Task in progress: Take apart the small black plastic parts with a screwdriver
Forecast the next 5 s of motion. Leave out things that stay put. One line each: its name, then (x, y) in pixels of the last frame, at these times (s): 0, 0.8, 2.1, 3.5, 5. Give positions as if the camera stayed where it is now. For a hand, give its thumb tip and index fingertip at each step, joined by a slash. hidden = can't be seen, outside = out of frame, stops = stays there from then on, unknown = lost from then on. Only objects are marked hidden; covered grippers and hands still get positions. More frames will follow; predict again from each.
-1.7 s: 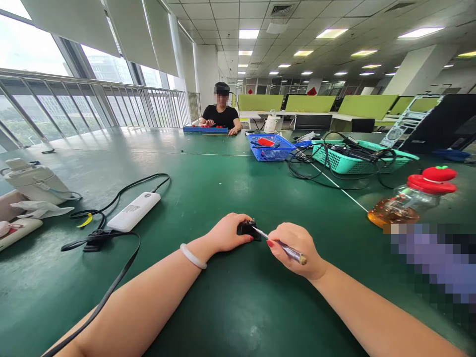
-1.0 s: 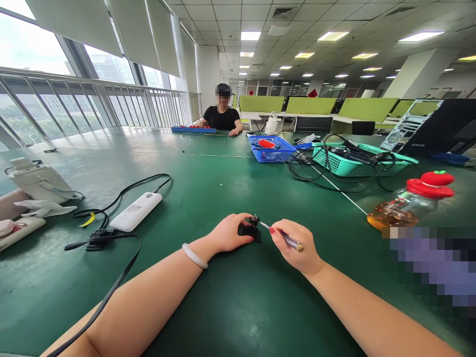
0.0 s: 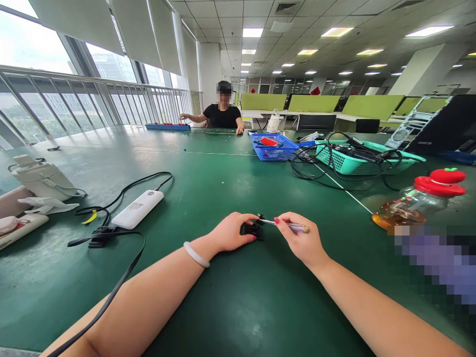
slim silver screwdriver: (285, 225) (287, 225) (277, 245) (282, 231) (285, 219)
right hand: (276, 219)/(278, 229) (283, 209)/(282, 228) (266, 238)/(272, 251) (273, 220)/(278, 235) (280, 210)/(279, 220)

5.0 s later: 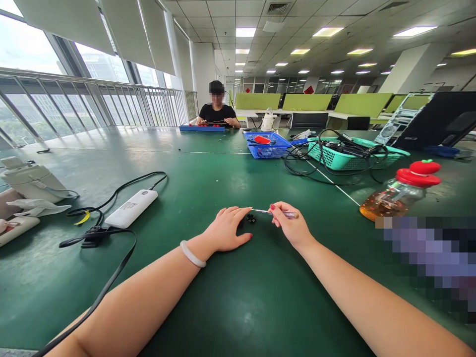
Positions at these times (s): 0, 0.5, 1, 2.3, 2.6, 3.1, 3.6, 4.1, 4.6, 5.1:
slim silver screwdriver: (274, 213) (280, 215) (278, 212) (275, 215) (291, 214) (283, 219) stops
small black plastic part: (249, 218) (250, 221) (246, 225) (129, 257) (125, 261) (118, 261) (101, 266) (102, 270) (101, 264) (104, 261)
left hand: (250, 235)/(252, 210) (252, 233)/(256, 218) (249, 228)/(253, 226) (134, 263)/(139, 246) (135, 262)/(135, 251) (127, 257)/(131, 251) (105, 252)/(109, 244) (103, 254)/(111, 250) (110, 253)/(110, 248) (110, 253)/(111, 250)
right hand: (270, 204)/(270, 215) (280, 198)/(279, 216) (278, 192)/(278, 211) (263, 195)/(273, 209) (282, 190)/(289, 210) (277, 198)/(279, 212) (277, 198)/(276, 211) stops

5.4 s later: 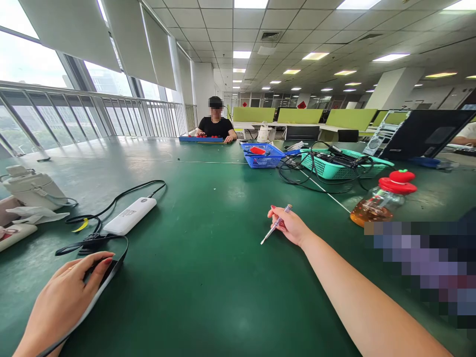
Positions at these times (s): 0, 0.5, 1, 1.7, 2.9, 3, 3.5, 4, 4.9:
small black plastic part: (103, 270) (105, 269) (107, 270) (112, 265) (105, 266) (104, 265) (104, 266) (107, 265) (112, 265)
left hand: (106, 258)/(109, 256) (105, 256)/(108, 255) (102, 258)/(109, 253) (112, 266)/(124, 249) (110, 258)/(111, 255) (111, 258)/(111, 255) (109, 259)/(110, 256) (111, 260)/(114, 254) (109, 263)/(118, 255)

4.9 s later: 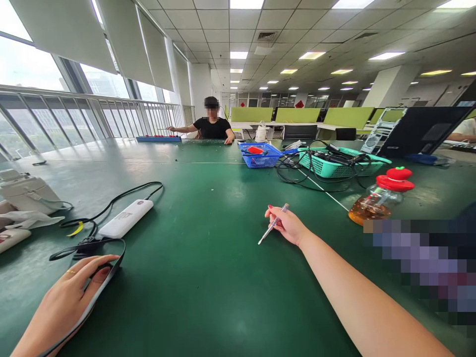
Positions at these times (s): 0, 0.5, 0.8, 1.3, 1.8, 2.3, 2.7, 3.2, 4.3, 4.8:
small black plastic part: (106, 270) (106, 273) (105, 273) (103, 273) (100, 275) (96, 278) (104, 274) (106, 272) (106, 272) (110, 270)

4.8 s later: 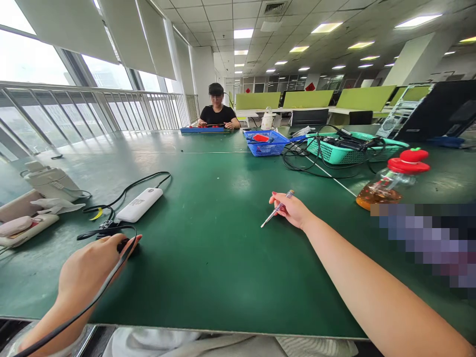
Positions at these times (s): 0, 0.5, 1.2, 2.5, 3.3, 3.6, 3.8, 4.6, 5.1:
slim silver screwdriver: (277, 209) (276, 209) (277, 209) (276, 209) (276, 208) (276, 209) (276, 209) (276, 209) (268, 200)
small black plastic part: (129, 247) (126, 248) (128, 249) (123, 255) (124, 256) (124, 256) (124, 256) (129, 252) (251, 242)
black rectangular plastic frame: hidden hidden hidden (100, 270) (90, 272) (85, 272) (110, 258) hidden hidden
left hand: (133, 241)/(126, 244) (135, 242)/(125, 246) (120, 243)/(122, 232) (114, 263)/(120, 239) unknown
right hand: (271, 192)/(271, 203) (270, 192)/(271, 203) (270, 192)/(271, 204) (269, 192)/(271, 204) (270, 193)/(271, 204) (270, 193)/(271, 204) (270, 193)/(271, 204) (270, 192)/(271, 203) (260, 203)/(263, 205)

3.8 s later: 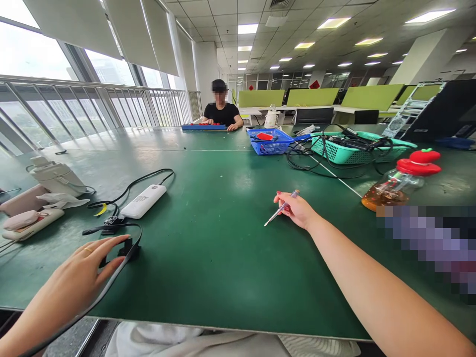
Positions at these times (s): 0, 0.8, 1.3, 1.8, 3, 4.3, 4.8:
slim silver screwdriver: (281, 208) (281, 208) (273, 199) (259, 204) (253, 231) stops
small black plastic part: (130, 251) (134, 248) (256, 241) (243, 221) (239, 210) stops
left hand: (120, 254)/(124, 237) (139, 248)/(140, 240) (254, 242)/(260, 241) (245, 224)/(253, 225) (241, 217)/(246, 204) (243, 218)/(248, 208) (245, 218)/(246, 201)
right hand: (275, 191)/(276, 203) (275, 191)/(275, 202) (265, 201)/(268, 204) (256, 204)/(252, 204) (247, 233)/(248, 231) (253, 232)/(251, 235) (253, 232)/(251, 235)

